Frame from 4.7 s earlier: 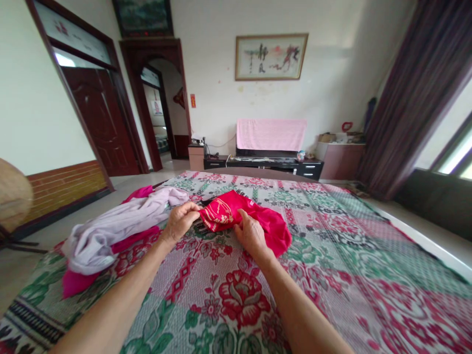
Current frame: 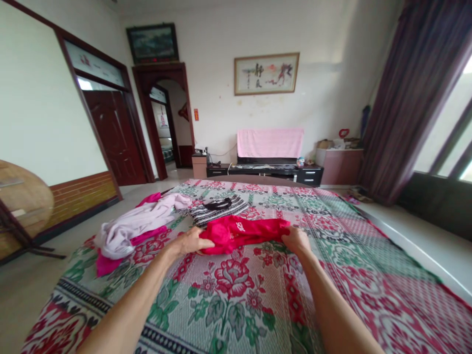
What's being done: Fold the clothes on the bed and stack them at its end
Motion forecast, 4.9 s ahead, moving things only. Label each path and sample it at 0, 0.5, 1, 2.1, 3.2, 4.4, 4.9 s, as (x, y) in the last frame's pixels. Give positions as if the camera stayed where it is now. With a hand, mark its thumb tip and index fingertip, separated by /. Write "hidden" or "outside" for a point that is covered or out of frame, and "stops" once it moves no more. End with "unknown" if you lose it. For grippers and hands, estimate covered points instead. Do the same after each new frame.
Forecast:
red garment with printed pattern: (242, 233) (206, 207) (151, 203) (134, 210) (125, 217) stops
black and white striped sweater: (219, 208) (219, 208) (219, 208) (219, 208) (222, 206) (225, 230) (223, 228)
left hand: (210, 244)/(208, 246) (171, 189)/(171, 190) (137, 212)/(129, 212) (130, 219)/(121, 219) (208, 219)/(214, 216) (214, 231)/(213, 226) (184, 216)/(184, 218)
right hand: (283, 234)/(282, 230) (229, 181)/(228, 177) (224, 232)/(219, 232) (227, 233)/(221, 233) (247, 222)/(245, 216) (245, 221)/(249, 217) (254, 220)/(255, 217)

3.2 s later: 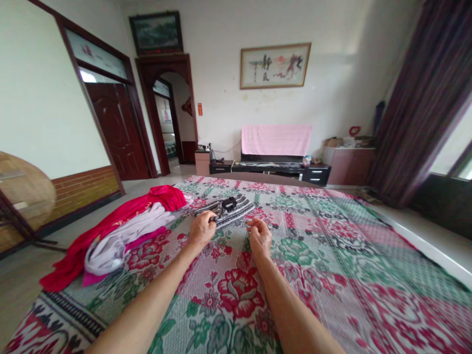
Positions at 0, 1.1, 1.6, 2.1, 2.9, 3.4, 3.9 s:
black and white striped sweater: (227, 209) (231, 236) (229, 234) (232, 234) (229, 233) stops
left hand: (210, 222)/(217, 218) (217, 235)/(216, 229) (185, 218)/(185, 219) unknown
right hand: (254, 227)/(251, 220) (252, 225)/(256, 220) (262, 225)/(262, 221) (290, 221)/(291, 216) (260, 214)/(258, 219) (267, 213)/(263, 210) (242, 238)/(238, 235)

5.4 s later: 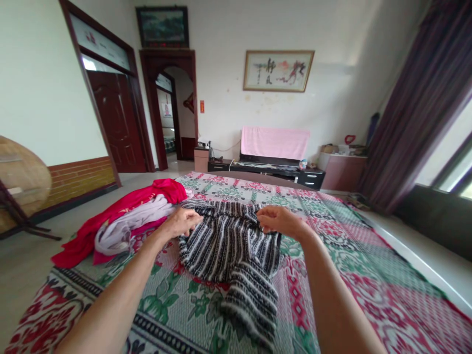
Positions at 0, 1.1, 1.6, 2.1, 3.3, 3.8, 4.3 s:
black and white striped sweater: (229, 248) (230, 240) (228, 236) (241, 210) (234, 212) (235, 219) (229, 217)
left hand: (202, 219)/(199, 225) (192, 194)/(192, 196) (208, 187)/(207, 186) (216, 215)/(220, 208) (224, 215)/(220, 221) (229, 230)/(224, 234) unknown
right hand: (258, 220)/(256, 221) (265, 200)/(263, 204) (264, 187)/(264, 192) (272, 212)/(269, 213) (237, 234)/(231, 227) (267, 223)/(266, 214) (282, 211)/(278, 206)

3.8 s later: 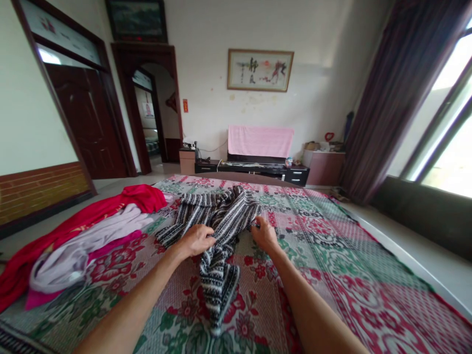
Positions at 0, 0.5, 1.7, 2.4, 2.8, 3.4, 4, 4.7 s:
black and white striped sweater: (220, 226) (214, 224) (202, 230) (203, 231) (202, 229) (194, 230) (199, 233) (206, 252)
right hand: (255, 227)/(254, 217) (270, 213)/(265, 208) (244, 229)/(242, 220) (242, 254)/(234, 231) (246, 232)/(237, 226) (217, 241)/(210, 232) (220, 238)/(225, 214) (234, 222)/(226, 222)

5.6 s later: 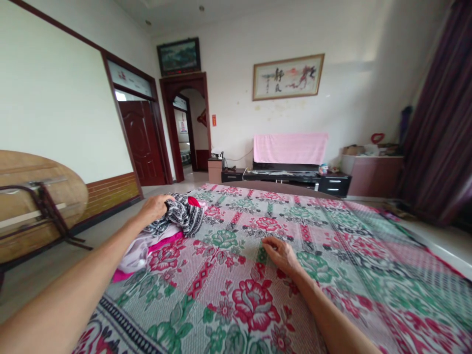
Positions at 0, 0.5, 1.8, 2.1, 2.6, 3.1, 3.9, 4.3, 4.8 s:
black and white striped sweater: (174, 208) (171, 223) (168, 227) (168, 227) (168, 227) (168, 227) (168, 227) (172, 223) (175, 222)
right hand: (264, 244)/(261, 245) (266, 244)/(261, 244) (288, 283)/(280, 276) (288, 283)/(279, 276) (290, 284)/(282, 278) (291, 285)/(283, 281) (292, 281)/(284, 279) stops

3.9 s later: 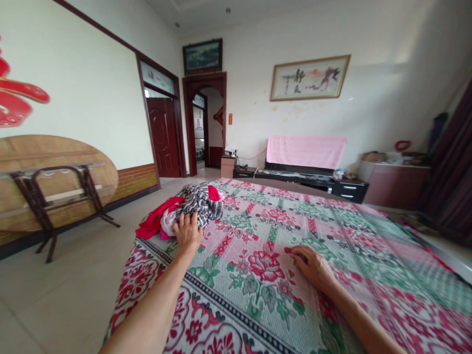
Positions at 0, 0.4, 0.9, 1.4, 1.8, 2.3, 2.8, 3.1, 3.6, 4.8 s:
black and white striped sweater: (198, 205) (200, 204) (202, 203) (204, 206) (214, 205) (231, 221) (231, 221) (231, 221) (229, 219) (275, 238)
left hand: (198, 227)/(195, 213) (199, 227)/(201, 216) (207, 224)/(206, 220) (215, 224)/(212, 222) (247, 220)/(245, 218) (262, 227)/(261, 224) (230, 225)/(229, 227) (231, 225)/(229, 226) (225, 221)/(225, 220) (225, 206)/(224, 197)
right hand: (297, 257)/(290, 255) (296, 255)/(290, 255) (296, 256)/(290, 256) (297, 255)/(289, 255) (297, 256)/(290, 256) (298, 256)/(291, 252) (298, 259)/(291, 251) (288, 263)/(284, 244) (273, 249)/(269, 235) (362, 231)/(364, 226)

